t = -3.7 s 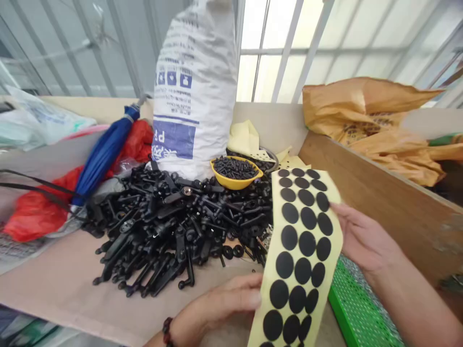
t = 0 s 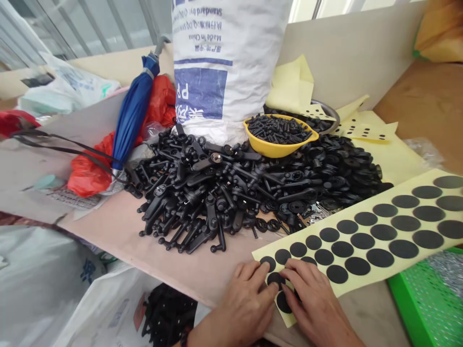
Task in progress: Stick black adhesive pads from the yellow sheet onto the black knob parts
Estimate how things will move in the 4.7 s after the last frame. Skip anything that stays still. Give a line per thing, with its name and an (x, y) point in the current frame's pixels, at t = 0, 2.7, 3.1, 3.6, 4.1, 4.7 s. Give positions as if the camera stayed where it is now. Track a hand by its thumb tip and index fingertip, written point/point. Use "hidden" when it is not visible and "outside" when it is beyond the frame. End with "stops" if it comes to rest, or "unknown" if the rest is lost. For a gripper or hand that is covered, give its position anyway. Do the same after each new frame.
black plastic knob handle: hidden (261, 288) (275, 281) (277, 279) stops
round black adhesive pad: (276, 280) (309, 289) (319, 281) (306, 284) (298, 282) (298, 282)
left hand: (273, 301)/(277, 290) (272, 281)/(271, 254) (288, 275)/(291, 256) (286, 289)/(293, 282) (281, 288)/(294, 276) (278, 280)/(294, 276)
right hand: (289, 283)/(278, 275) (321, 280)/(320, 293) (322, 272)/(309, 273) (312, 277)/(317, 292) (308, 277)/(318, 293) (304, 278)/(317, 295)

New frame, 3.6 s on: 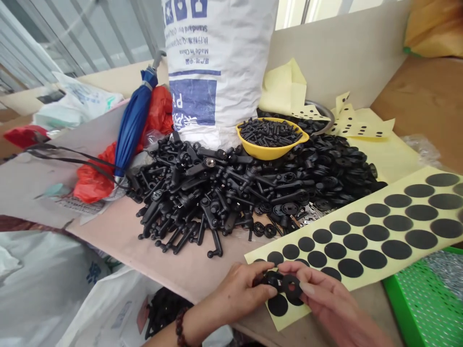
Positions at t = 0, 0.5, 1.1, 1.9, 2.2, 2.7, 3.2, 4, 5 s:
black plastic knob handle: (266, 281) (266, 281) (269, 283) (270, 284) (271, 283) (265, 282) (262, 286) (265, 284) (170, 312)
round black adhesive pad: (292, 286) (284, 283) (285, 284) (284, 284) (284, 285) (279, 283) (275, 285) (272, 286) (175, 309)
left hand: (275, 291)/(282, 284) (269, 290)/(284, 279) (266, 282)/(283, 278) (268, 275)/(284, 276) (272, 279)/(284, 278) (271, 283)/(279, 277) (266, 286)/(274, 278) (272, 288)/(282, 290) (176, 307)/(182, 284)
right hand: (298, 278)/(304, 294) (293, 278)/(305, 295) (291, 280)/(304, 297) (292, 282)/(300, 298) (290, 282)/(298, 297) (283, 282)/(294, 296) (280, 279)/(286, 294) (280, 285)/(281, 292) (295, 308)/(287, 307)

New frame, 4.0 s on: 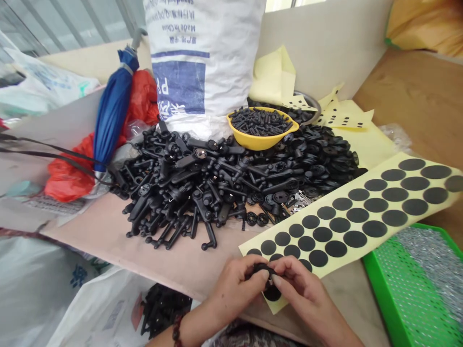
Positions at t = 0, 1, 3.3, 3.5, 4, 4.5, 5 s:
black plastic knob handle: (259, 272) (164, 309) hidden hidden hidden hidden hidden
black plastic knob handle: hidden hidden (210, 263) (251, 273) (262, 277) stops
round black adhesive pad: (266, 273) (170, 306) hidden hidden hidden hidden hidden
round black adhesive pad: (272, 292) (272, 292) (279, 288) (277, 284) (281, 278) (278, 276) (277, 275)
left hand: (266, 275)/(275, 276) (170, 304)/(175, 281) (219, 268)/(217, 250) (258, 288)/(257, 262) (265, 282)/(279, 268) (263, 281)/(279, 274) (265, 278)/(279, 269)
right hand: (274, 271)/(275, 277) (287, 292)/(280, 291) (289, 282)/(289, 293) (285, 276)/(292, 292) (289, 273)/(296, 287) (286, 271)/(293, 285) (284, 270)/(291, 285)

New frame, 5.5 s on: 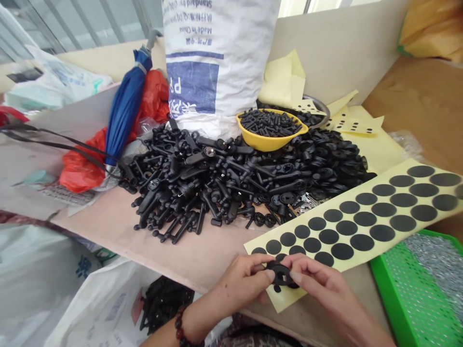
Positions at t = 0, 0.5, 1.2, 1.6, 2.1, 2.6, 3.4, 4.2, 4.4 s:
black plastic knob handle: (270, 274) (268, 279) (263, 287) (176, 307) hidden hidden hidden hidden hidden
round black adhesive pad: (281, 275) (276, 280) (267, 285) (181, 300) hidden hidden hidden hidden hidden
round black adhesive pad: (258, 253) (258, 253) (258, 253) (258, 253) (262, 264) (257, 260) hidden (290, 262) (297, 264)
left hand: (276, 275)/(281, 264) (271, 282)/(277, 281) (277, 289)/(267, 281) (180, 302)/(191, 282) (269, 289)/(261, 273) (265, 281)/(262, 263) (241, 243)/(248, 238) (236, 198)/(230, 183) (243, 208)/(237, 192)
right hand: (289, 270)/(294, 284) (283, 279)/(290, 290) (274, 289)/(256, 276) (271, 263)/(263, 260) (273, 268)/(268, 263) (267, 256)/(265, 263) unknown

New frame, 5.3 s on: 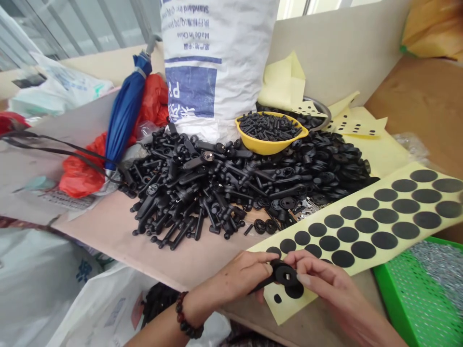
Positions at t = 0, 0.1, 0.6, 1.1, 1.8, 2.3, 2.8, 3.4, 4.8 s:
black plastic knob handle: (270, 277) (269, 277) (269, 279) (270, 282) (271, 277) (264, 278) (262, 292) (259, 300) hidden
round black adhesive pad: (287, 276) (286, 275) (285, 277) (284, 280) (279, 280) (272, 278) (271, 279) (259, 276) hidden
round black adhesive pad: (273, 253) (273, 253) (273, 253) (273, 253) (273, 253) (273, 253) (273, 253) (273, 253) (273, 263)
left hand: (273, 269)/(290, 281) (275, 269)/(289, 277) (274, 270)/(289, 275) (275, 271)/(287, 273) (278, 281)/(278, 273) (268, 282)/(270, 274) (269, 272)/(268, 270) (253, 266)/(268, 268) (268, 278)/(272, 267)
right hand: (295, 271)/(305, 288) (295, 270)/(304, 287) (293, 272)/(302, 289) (290, 274)/(301, 291) (286, 280)/(294, 292) (294, 270)/(282, 274) (281, 270)/(262, 267) (270, 282)/(255, 289) (283, 262)/(278, 262)

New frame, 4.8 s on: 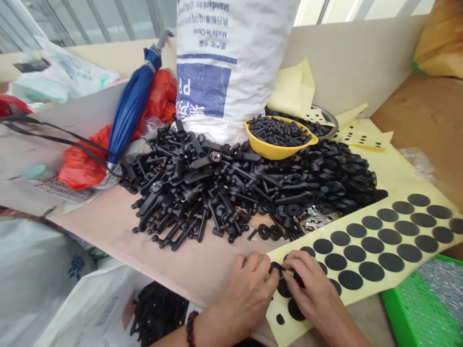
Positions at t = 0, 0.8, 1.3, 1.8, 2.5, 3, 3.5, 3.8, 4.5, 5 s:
round black adhesive pad: (277, 270) (278, 274) (287, 271) (299, 269) (309, 284) (299, 284) (297, 286) stops
left hand: (271, 285)/(275, 274) (268, 286)/(268, 284) (241, 220)/(246, 212) (244, 223)/(257, 209) (306, 306)/(291, 276) (299, 309)/(294, 277) (284, 304)/(304, 279) (287, 301)/(308, 287) (289, 300)/(308, 292) (295, 296)/(307, 291)
right hand: (287, 269)/(282, 269) (283, 275)/(284, 287) unknown

